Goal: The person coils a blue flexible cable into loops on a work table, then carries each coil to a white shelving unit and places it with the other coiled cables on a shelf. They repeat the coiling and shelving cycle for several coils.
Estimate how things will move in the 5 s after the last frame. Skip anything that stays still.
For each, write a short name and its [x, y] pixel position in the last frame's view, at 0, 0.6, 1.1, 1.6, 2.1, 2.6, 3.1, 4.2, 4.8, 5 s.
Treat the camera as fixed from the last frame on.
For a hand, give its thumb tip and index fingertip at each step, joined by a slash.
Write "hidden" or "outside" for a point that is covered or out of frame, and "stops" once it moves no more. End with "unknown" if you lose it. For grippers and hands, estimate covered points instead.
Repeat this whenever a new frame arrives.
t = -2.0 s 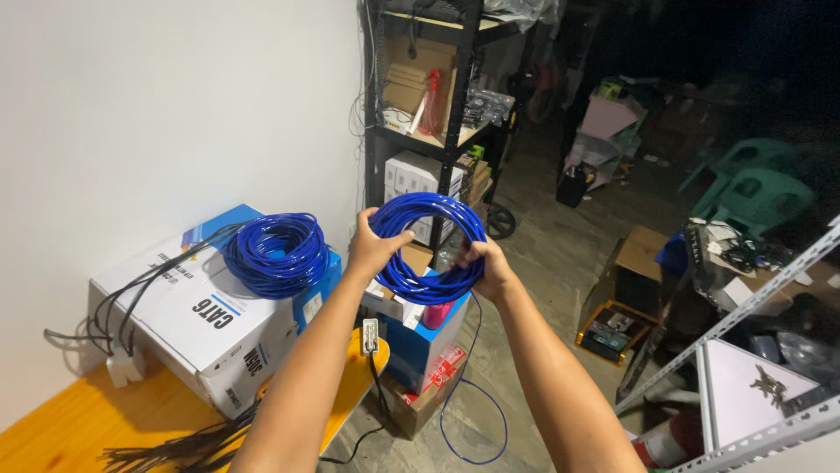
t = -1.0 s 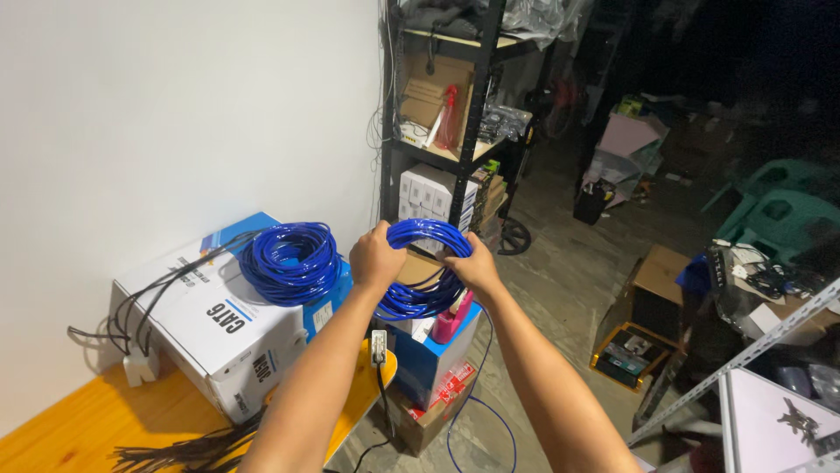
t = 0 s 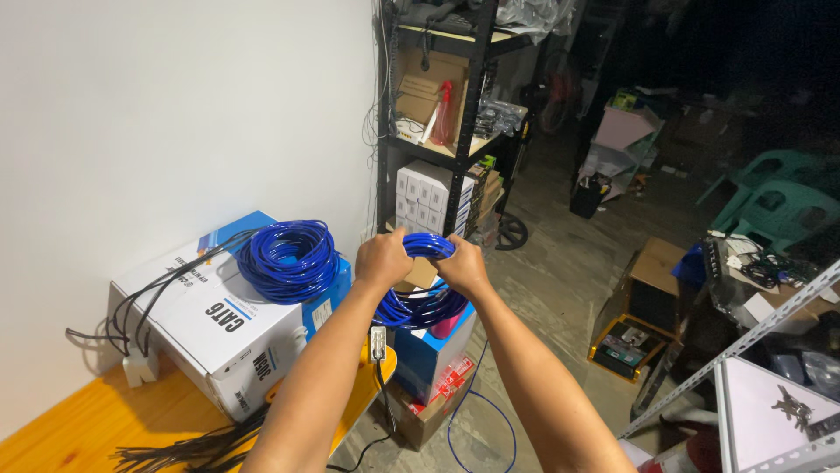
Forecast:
blue coiled cable: [420, 280] [433, 288] [496, 326] outside outside outside hidden hidden hidden hidden
left hand: [402, 252]/[402, 244] [419, 255]/[419, 248] [497, 291]/[500, 284] outside/[669, 465] outside outside unknown
right hand: [427, 256]/[440, 253] [442, 263]/[451, 255] [510, 300]/[519, 289] outside outside unknown

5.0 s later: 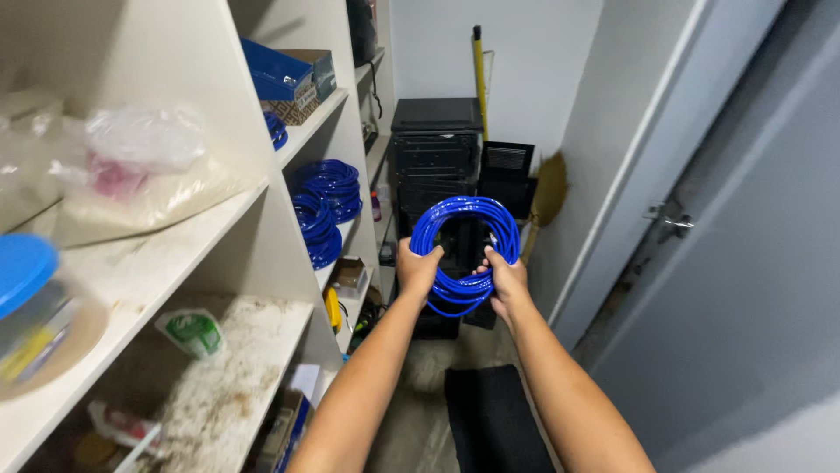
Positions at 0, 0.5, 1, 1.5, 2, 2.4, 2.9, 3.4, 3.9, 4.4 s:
blue coiled cable: [463, 251] [415, 214] [343, 207] [324, 213] [316, 214] [303, 218] [313, 210] [313, 210] [307, 210] [305, 212]
left hand: [437, 247]/[420, 239] [396, 216]/[393, 214] [325, 203]/[307, 208] [317, 204]/[298, 201] [309, 219]/[288, 210] [312, 241]/[266, 239] [321, 292]/[280, 281] [320, 285]/[282, 279] [257, 275]/[214, 312] [262, 266]/[226, 288]
right hand: [486, 249]/[489, 252] [431, 203]/[434, 208] [357, 196]/[358, 203] [324, 192]/[324, 182] [310, 211]/[306, 202] [294, 212]/[292, 205] [282, 223]/[273, 209] [283, 222]/[273, 205] [275, 222]/[275, 217] [289, 241]/[266, 228]

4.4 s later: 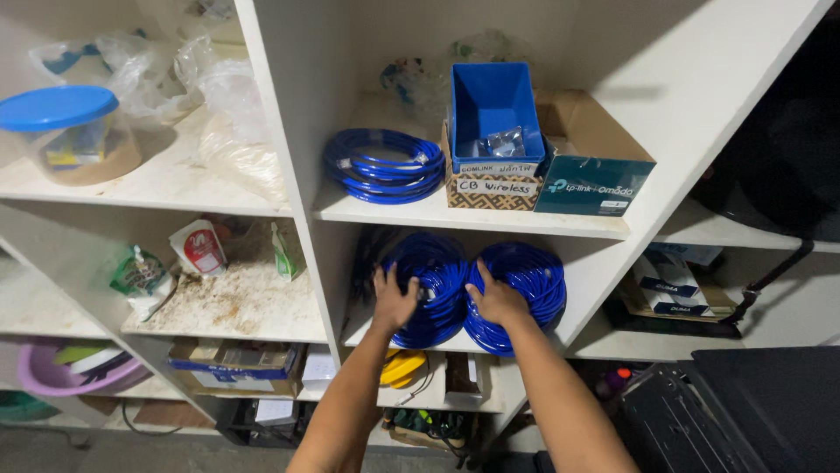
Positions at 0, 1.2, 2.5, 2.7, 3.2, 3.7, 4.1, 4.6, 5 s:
left hand: [418, 276]/[389, 258] [403, 307]/[406, 302] [433, 274]/[403, 257] [448, 284]/[423, 264] [403, 321]/[399, 314] [243, 340]/[239, 342] [17, 437]/[16, 445] outside outside
right hand: [469, 288]/[480, 260] [424, 314]/[420, 284] [462, 290]/[474, 260] [465, 288]/[470, 259] [408, 307]/[385, 280] [242, 339]/[217, 323] outside outside outside

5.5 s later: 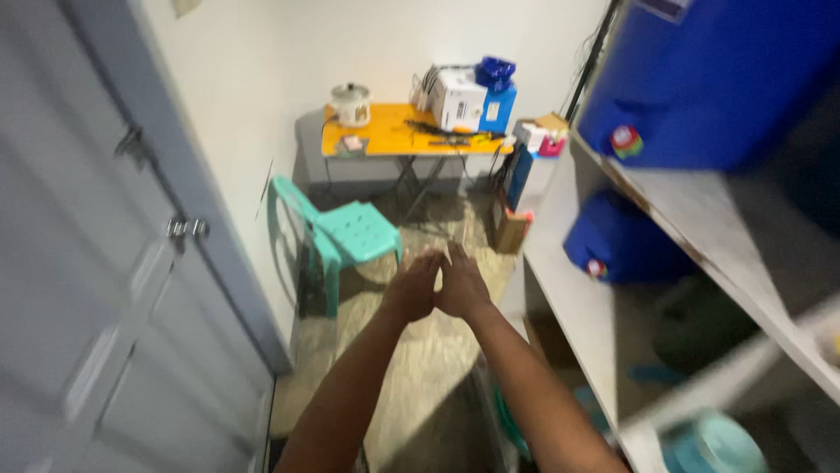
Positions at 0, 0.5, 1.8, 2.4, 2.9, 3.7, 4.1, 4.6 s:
blue coiled cable: [495, 68] [495, 68] [495, 68] [495, 68] [506, 46] [486, 59] [489, 68] [491, 66]
left hand: [432, 290]/[438, 252] [444, 227]/[454, 192] [469, 142]/[478, 124] [470, 121]/[475, 110] [481, 90]/[476, 89] [478, 71]/[474, 78] [477, 67]/[476, 67] [489, 79]/[491, 81]
right hand: [430, 290]/[441, 248] [445, 226]/[457, 192] [479, 139]/[487, 127] [480, 118]/[492, 100] [506, 71]/[509, 76] [507, 75]/[518, 79] [501, 86]/[510, 85] [501, 88]/[511, 87]

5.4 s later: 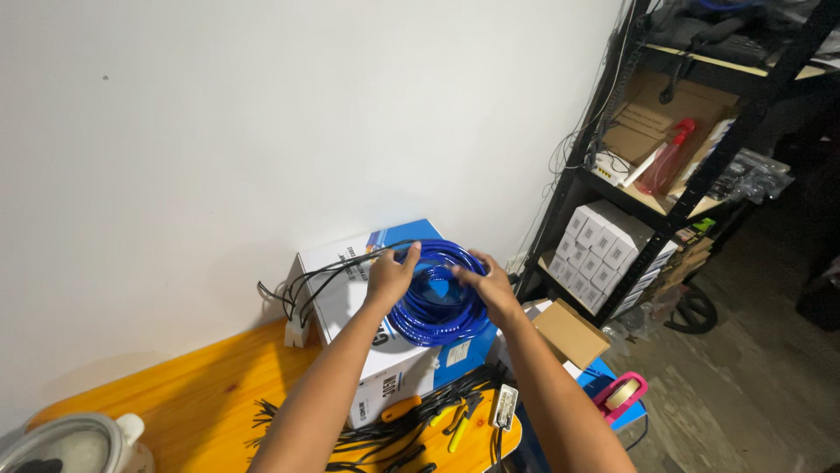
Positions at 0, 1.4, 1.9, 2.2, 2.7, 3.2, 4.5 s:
blue coiled cable: [437, 284] [446, 290] [453, 282] [469, 250] [450, 266] [449, 282] [468, 251]
left hand: [417, 244]/[405, 263] [432, 301]/[423, 276] [426, 295]/[438, 283] [444, 248]/[436, 241] [423, 259]/[412, 255] [430, 274]/[413, 275] [439, 251]/[420, 234]
right hand: [454, 271]/[465, 253] [471, 293]/[490, 272] [508, 260]/[498, 268] [536, 252]/[487, 238] [472, 258]/[471, 261] [471, 263]/[491, 251] [484, 255]/[491, 253]

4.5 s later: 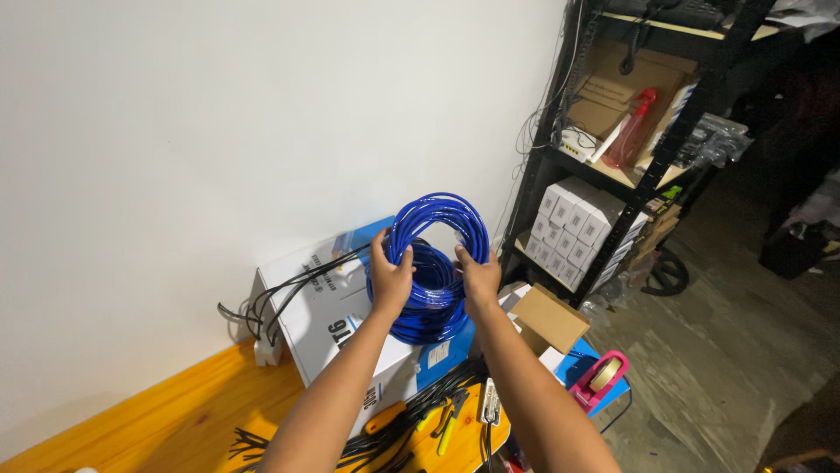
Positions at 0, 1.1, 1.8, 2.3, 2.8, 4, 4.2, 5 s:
blue coiled cable: [438, 247] [415, 273] [421, 281] [433, 225] [425, 245] [419, 284] [416, 283] [317, 331]
left hand: [410, 249]/[389, 232] [395, 269]/[368, 254] [432, 335]/[425, 300] [422, 234]/[411, 231] [381, 229]/[383, 236] [395, 287]/[372, 263] [393, 281]/[373, 259] [291, 324]/[266, 314]
right hand: [457, 248]/[465, 244] [441, 268]/[454, 247] [451, 272]/[458, 260] [491, 213]/[480, 211] [442, 244]/[448, 243] [437, 284]/[460, 274] [437, 279]/[456, 277] [393, 326]/[398, 294]

